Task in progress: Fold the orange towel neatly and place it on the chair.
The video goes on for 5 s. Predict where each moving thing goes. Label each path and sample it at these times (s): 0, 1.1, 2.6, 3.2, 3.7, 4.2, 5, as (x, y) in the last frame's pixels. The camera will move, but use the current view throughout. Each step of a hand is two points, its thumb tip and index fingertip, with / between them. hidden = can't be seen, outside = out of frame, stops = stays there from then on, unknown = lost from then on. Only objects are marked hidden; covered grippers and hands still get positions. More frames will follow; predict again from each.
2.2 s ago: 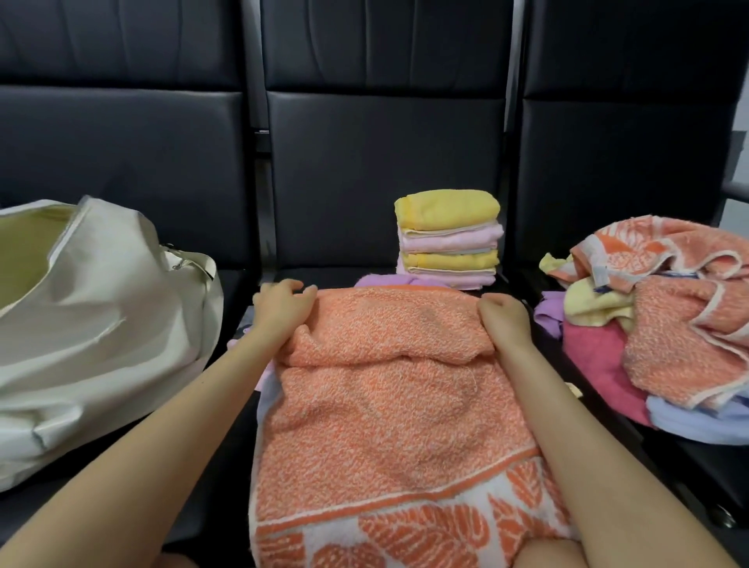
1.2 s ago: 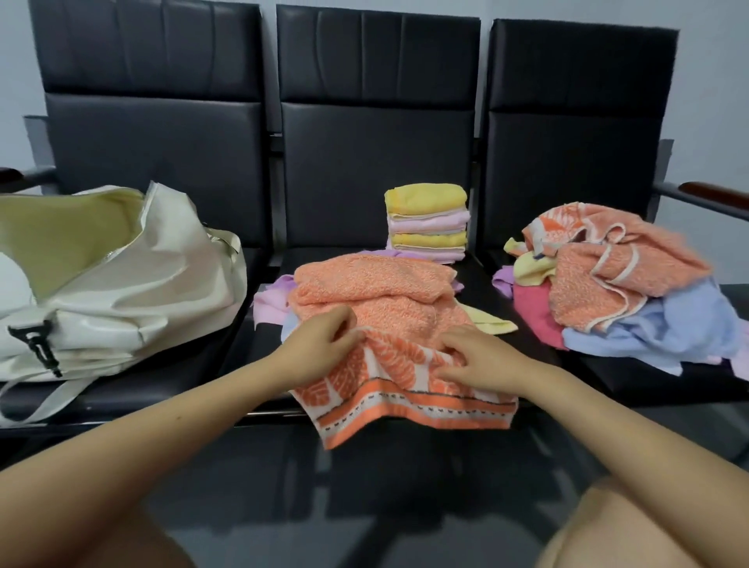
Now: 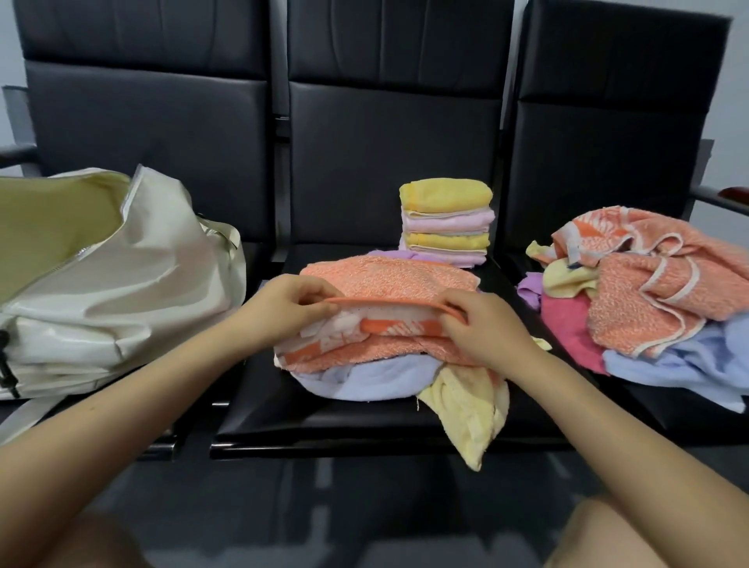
orange leaf-patterned towel: (386, 316) (387, 325) (384, 364) (387, 355) (389, 350) (396, 343) (384, 355)
left hand: (338, 306)/(345, 308) (330, 271)/(319, 285) (324, 262)/(328, 277) (352, 265)/(348, 275) (353, 255)/(343, 273) (328, 280)/(329, 271) (335, 326)/(338, 325)
right hand: (443, 314)/(429, 316) (440, 287)/(439, 295) (442, 282)/(450, 295) (457, 277)/(456, 281) (460, 288)/(455, 297) (490, 266)/(495, 288) (504, 353)/(528, 368)

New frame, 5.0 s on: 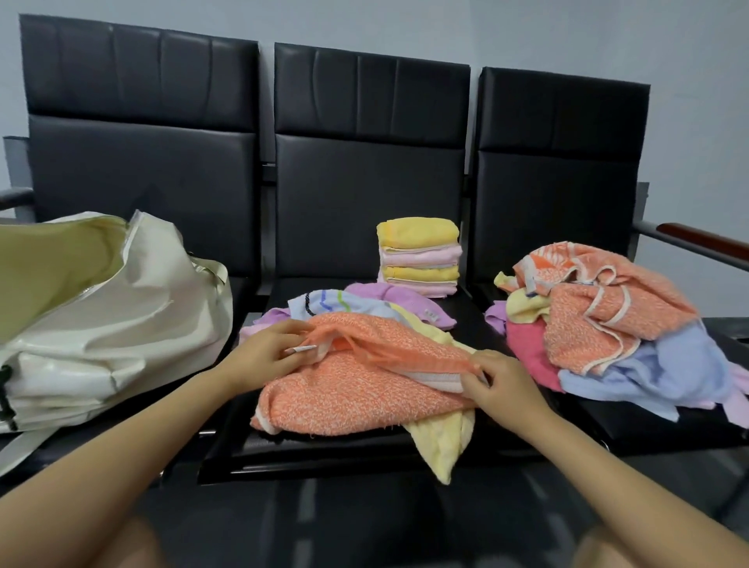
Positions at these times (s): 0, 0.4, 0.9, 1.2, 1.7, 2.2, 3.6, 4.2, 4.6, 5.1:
orange leaf-patterned towel: (363, 381) (369, 378) (406, 198) (391, 183) (373, 380) (367, 395) (357, 379) (351, 366) (362, 363) (356, 374)
left hand: (317, 354)/(320, 353) (308, 330)/(296, 347) (270, 74)/(276, 73) outside/(221, 9) (281, 250)/(287, 239) (265, 270)/(272, 267) (226, 417)/(230, 415) (401, 441)/(394, 408) (402, 444)/(397, 412) (368, 475)/(382, 433)
right hand: (466, 373)/(487, 386) (473, 348)/(482, 366) (559, 45)/(540, 87) (553, 17)/(560, 38) (453, 255)/(464, 263) (424, 281)/(436, 271) (358, 417)/(351, 410) (460, 384)/(455, 385) (462, 384)/(459, 385) (442, 425)/(436, 380)

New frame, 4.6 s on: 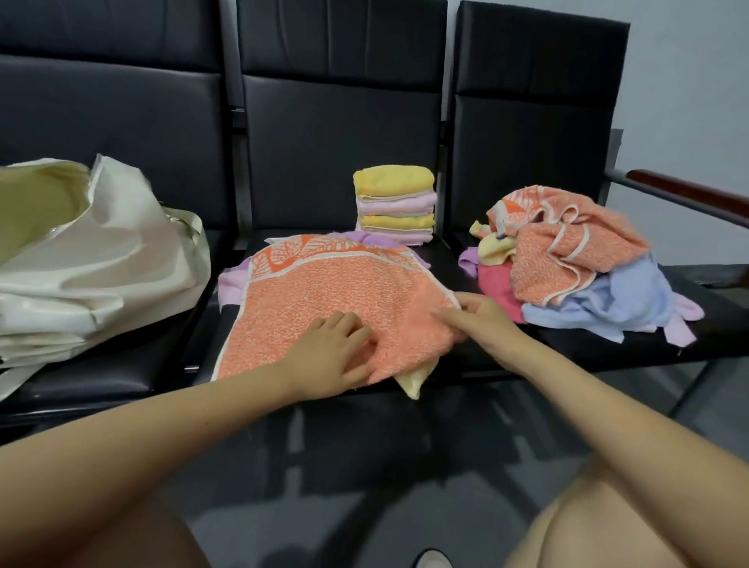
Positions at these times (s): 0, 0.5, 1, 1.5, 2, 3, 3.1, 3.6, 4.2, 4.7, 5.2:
orange leaf-patterned towel: (339, 305) (334, 315) (339, 306) (338, 289) (340, 312) (336, 306) (337, 305) (336, 300) (316, 299) stops
left hand: (374, 365)/(371, 341) (344, 394)/(357, 359) (351, 378)/(346, 353) (301, 308)/(281, 309) (253, 312)/(241, 334) (270, 264)/(261, 279) (269, 267)/(261, 273) (363, 293)/(370, 268) (291, 256)/(316, 264) (304, 266)/(290, 233) (316, 301)/(310, 268)
right hand: (429, 311)/(427, 312) (411, 348)/(407, 310) (372, 346)/(362, 345) (429, 294)/(424, 304) (434, 314)/(427, 321) (399, 262)/(402, 270) (396, 261)/(406, 263) (410, 279)/(409, 290) (329, 242)/(320, 241) (347, 262)/(355, 241) (336, 262)/(350, 263)

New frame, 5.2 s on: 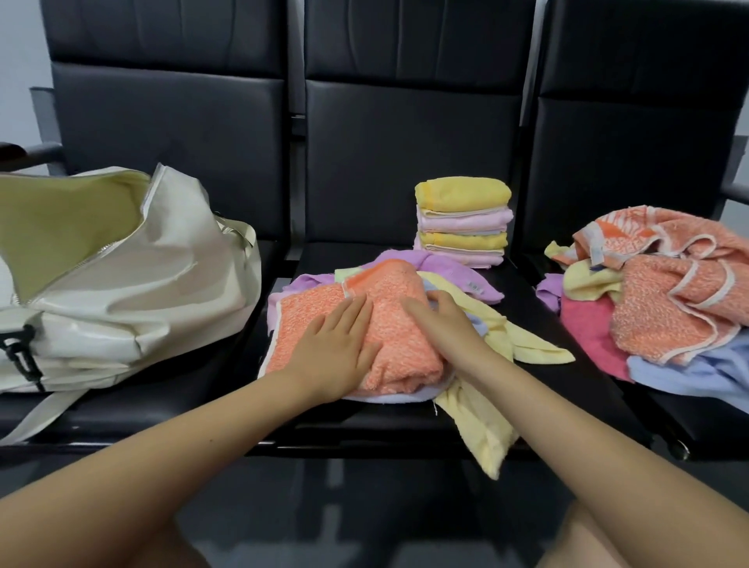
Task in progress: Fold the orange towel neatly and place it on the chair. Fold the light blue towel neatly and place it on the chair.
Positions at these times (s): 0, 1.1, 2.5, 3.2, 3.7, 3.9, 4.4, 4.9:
orange leaf-patterned towel: (374, 331) (296, 341) (444, 199) (464, 190) (470, 177) stops
light blue striped towel: (410, 395) (410, 395) (410, 395) (410, 395) (410, 395) (410, 395) (396, 333) (406, 322)
left hand: (378, 344)/(370, 297) (269, 313)/(272, 312) (433, 192)/(414, 190) (444, 183)/(435, 197) (417, 214)/(414, 202) (399, 264)/(408, 253) (361, 307)/(347, 296) (375, 296)/(368, 273)
right hand: (402, 295)/(415, 293) (284, 314)/(330, 290) (465, 213)/(460, 214) (492, 181)/(491, 195) (474, 228)/(469, 237) (451, 281)/(449, 286) (455, 271)/(447, 288) (427, 312)/(435, 293)

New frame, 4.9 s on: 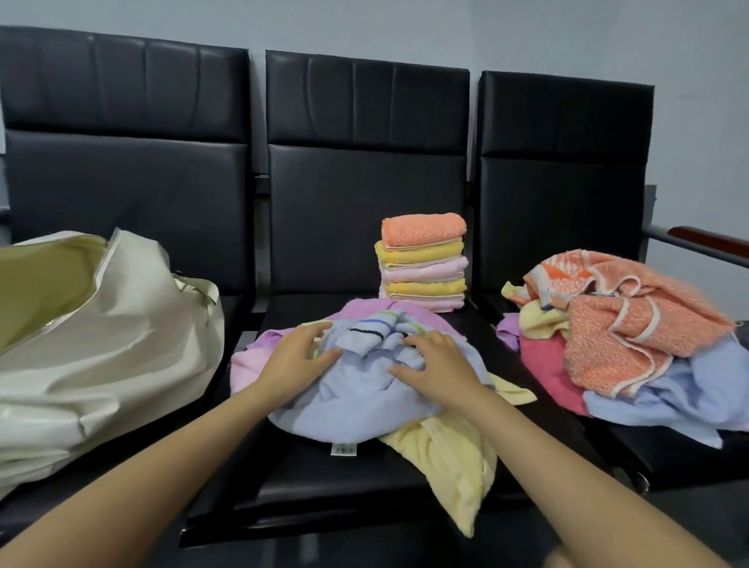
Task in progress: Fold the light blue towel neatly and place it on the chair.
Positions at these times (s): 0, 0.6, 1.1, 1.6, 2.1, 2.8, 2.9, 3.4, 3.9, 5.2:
light blue striped towel: (369, 381) (368, 390) (366, 382) (353, 384) (364, 371) (355, 341) (369, 367) (383, 406) (391, 402) (395, 365)
left hand: (340, 349)/(333, 326) (359, 321)/(341, 339) (338, 273)/(330, 300) (354, 258)/(345, 245) (341, 342)/(332, 345) (253, 282)/(256, 302) (297, 303)/(287, 325) (331, 381)/(317, 396) (404, 387)/(380, 396) (382, 457)/(380, 430)
right hand: (392, 362)/(400, 342) (441, 324)/(436, 332) (456, 309)/(448, 313) (486, 289)/(486, 292) (438, 338)/(446, 361) (484, 313)/(471, 308) (498, 327)/(494, 328) (459, 347)/(482, 365) (460, 383)/(459, 390) (428, 388)/(436, 388)

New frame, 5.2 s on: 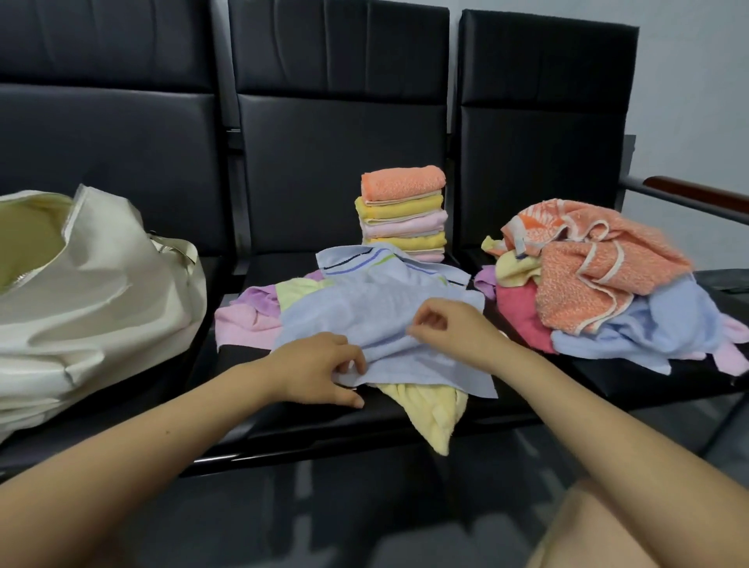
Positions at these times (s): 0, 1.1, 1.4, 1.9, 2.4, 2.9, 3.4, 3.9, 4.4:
light blue striped towel: (380, 322) (387, 311) (384, 310) (392, 296) (392, 385) (392, 360) stops
left hand: (364, 393)/(361, 372) (326, 277)/(313, 299) (341, 274)/(337, 293) (345, 235)/(357, 241) (344, 348)/(335, 364) (330, 270)/(332, 287) (342, 293)/(345, 302) (332, 296)/(323, 310) (333, 300)/(319, 315)
right hand: (406, 331)/(413, 331) (481, 272)/(483, 296) (443, 287)/(443, 294) (467, 261)/(469, 268) (457, 344)/(454, 344) (472, 304)/(469, 316) (473, 307)/(488, 319) (483, 318)/(482, 313) (482, 316)/(484, 320)

